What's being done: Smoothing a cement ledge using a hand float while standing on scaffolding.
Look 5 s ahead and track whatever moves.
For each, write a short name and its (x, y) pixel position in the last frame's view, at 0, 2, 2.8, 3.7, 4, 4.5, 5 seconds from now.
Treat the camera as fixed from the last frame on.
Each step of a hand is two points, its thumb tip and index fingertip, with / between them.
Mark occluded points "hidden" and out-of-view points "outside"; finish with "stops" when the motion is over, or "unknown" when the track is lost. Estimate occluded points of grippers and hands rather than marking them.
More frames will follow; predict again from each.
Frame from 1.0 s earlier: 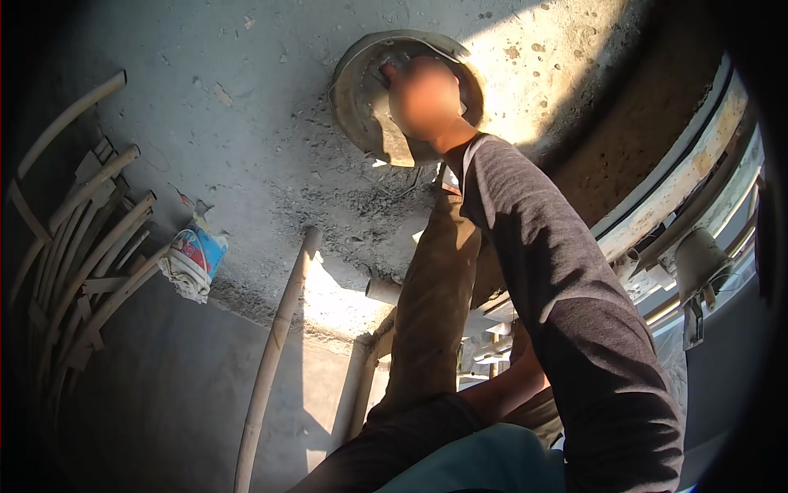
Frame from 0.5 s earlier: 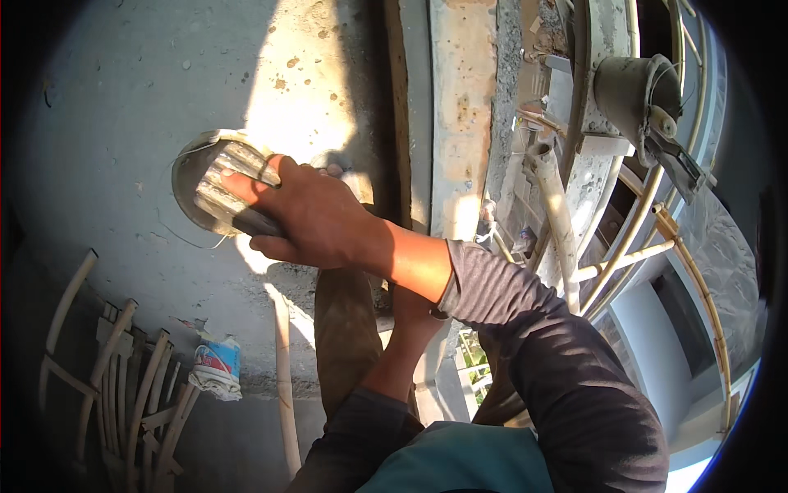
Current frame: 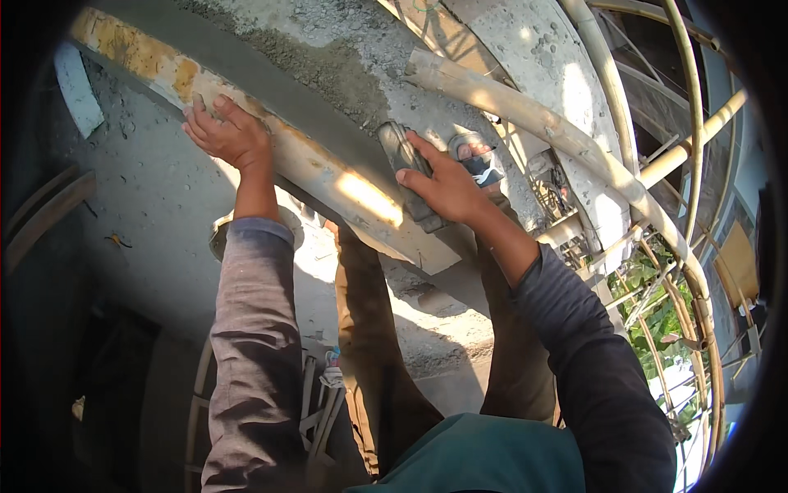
small grey hand float: (411, 175) (419, 190) (444, 228) (441, 237) (406, 189) (416, 209) (443, 234)
left hand: (223, 96)/(202, 95) (219, 79)/(210, 81) (223, 75)/(209, 79) (223, 77)/(207, 80) (229, 74)/(211, 78) (220, 79)/(202, 82) (221, 77)/(205, 81)
right hand: (398, 176)/(410, 128) (397, 174)/(409, 162) (432, 205)/(443, 197) (431, 226)/(440, 209) (397, 177)/(401, 161) (408, 201)/(413, 183) (438, 222)/(447, 206)

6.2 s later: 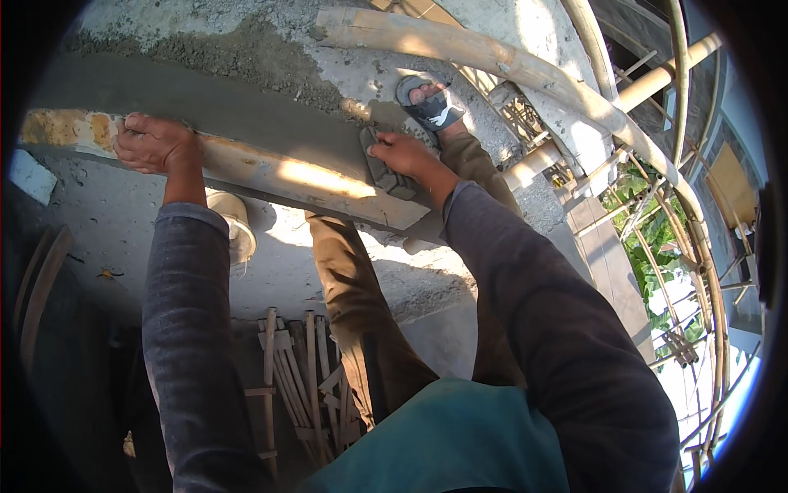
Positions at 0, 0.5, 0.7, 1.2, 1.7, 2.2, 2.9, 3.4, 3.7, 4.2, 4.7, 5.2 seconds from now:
small grey hand float: (388, 164) (427, 193) (379, 156) (334, 156) (325, 132) (325, 135) (339, 145) (387, 168) (347, 154) (394, 172) (405, 185) (423, 197)
right hand: (371, 148)/(380, 133) (410, 174)/(422, 166) (366, 143)/(375, 124) (321, 144)/(329, 121) (314, 128)/(312, 97) (326, 140)/(313, 108) (329, 144)/(329, 118) (369, 152)/(382, 131) (343, 150)/(355, 123) (374, 159)/(385, 137) (384, 165)/(391, 146) (403, 173)/(415, 165)

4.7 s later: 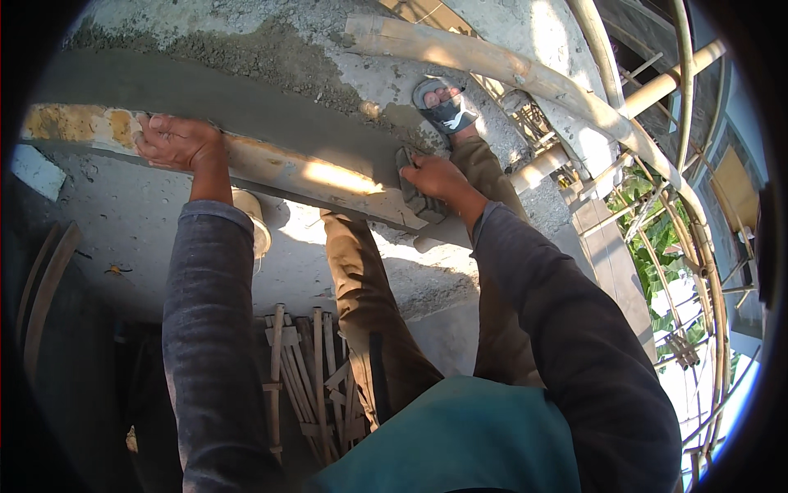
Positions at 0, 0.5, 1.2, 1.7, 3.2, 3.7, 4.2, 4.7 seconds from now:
small grey hand float: (420, 186) (436, 197) (442, 193) (439, 194) (338, 145) (265, 128) (270, 122) (238, 109)
left hand: (153, 113)/(141, 110) (150, 118)/(138, 116) (152, 111)/(140, 109) (144, 122)/(134, 119) (152, 123)/(140, 116) (155, 134)/(150, 116) (109, 139)/(111, 130) (60, 126)/(75, 138)
right hand: (400, 167)/(405, 147) (418, 175)/(428, 166) (423, 175)/(434, 172) (425, 178)/(434, 174) (327, 138)/(331, 114) (263, 134)/(252, 98) (270, 124)/(255, 92) (231, 105)/(221, 77)

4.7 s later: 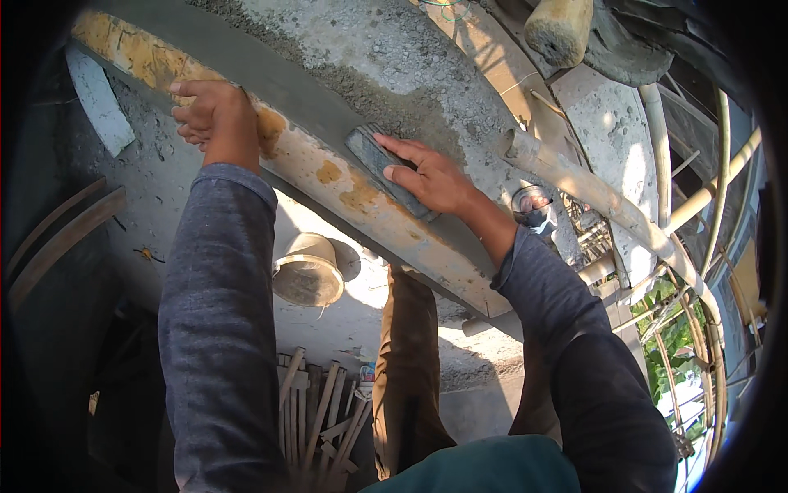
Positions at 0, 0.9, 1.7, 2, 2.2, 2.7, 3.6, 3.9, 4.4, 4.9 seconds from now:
small grey hand float: (392, 173) (374, 152) (341, 104) (377, 158) (368, 140) (350, 125) (342, 126) (314, 99) (349, 122) (360, 133)
right hand: (387, 167)/(378, 133) (356, 137)/(358, 109) (323, 89)/(331, 70) (368, 151)/(372, 123) (353, 132)/(353, 102) (337, 111)/(342, 85) (330, 115)/(331, 90) (304, 92)/(305, 65) (331, 107)/(341, 87) (338, 113)/(347, 90)

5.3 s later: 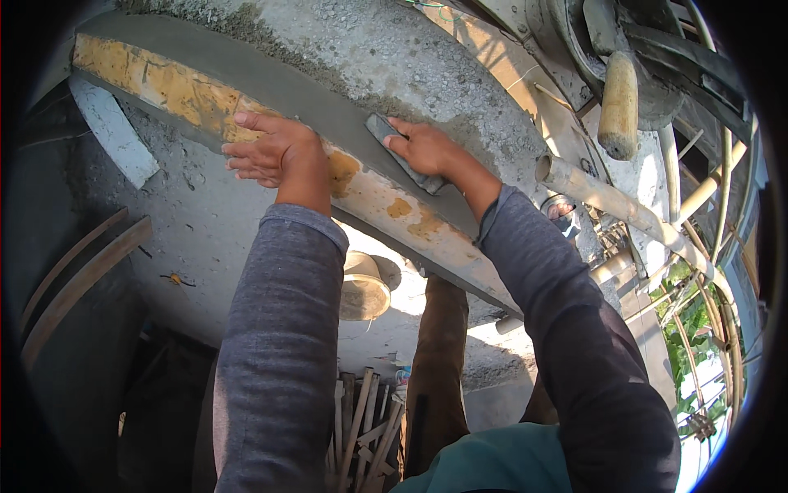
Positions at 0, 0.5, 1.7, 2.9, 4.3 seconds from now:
small grey hand float: (405, 154) (394, 155) (369, 140) (456, 203) (432, 186)
right hand: (386, 136)/(389, 113) (373, 136)/(376, 113) (351, 115)/(353, 97) (439, 187)/(439, 161) (419, 171)/(417, 144)

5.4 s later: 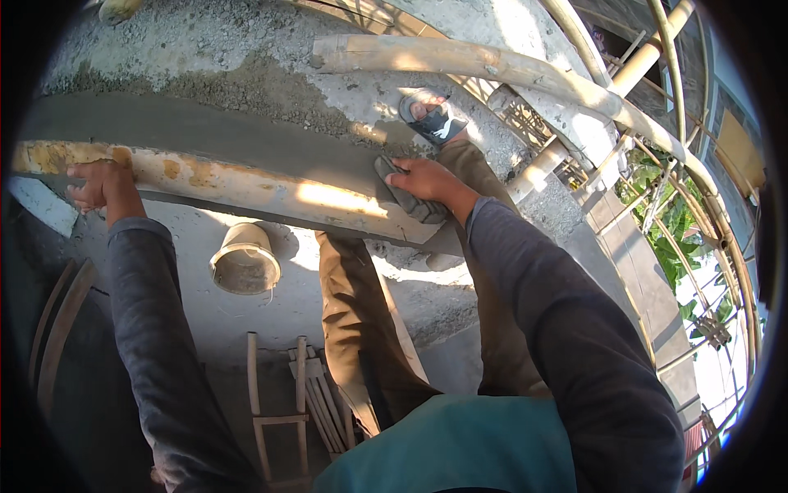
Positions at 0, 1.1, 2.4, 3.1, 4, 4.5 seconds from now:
small grey hand float: (410, 190) (604, 229) (657, 168) (663, 161) (650, 161) (661, 165)
left hand: (73, 165)/(80, 178) (319, 424)/(303, 408) (337, 425)/(317, 415) (344, 410)/(327, 400) (348, 430)/(328, 418) (352, 418)/(334, 404)
right hand: (393, 177)/(403, 160) (620, 206)/(602, 198) (679, 146)/(655, 148) (682, 144)/(659, 136) (671, 142)/(647, 137) (680, 148)/(656, 142)

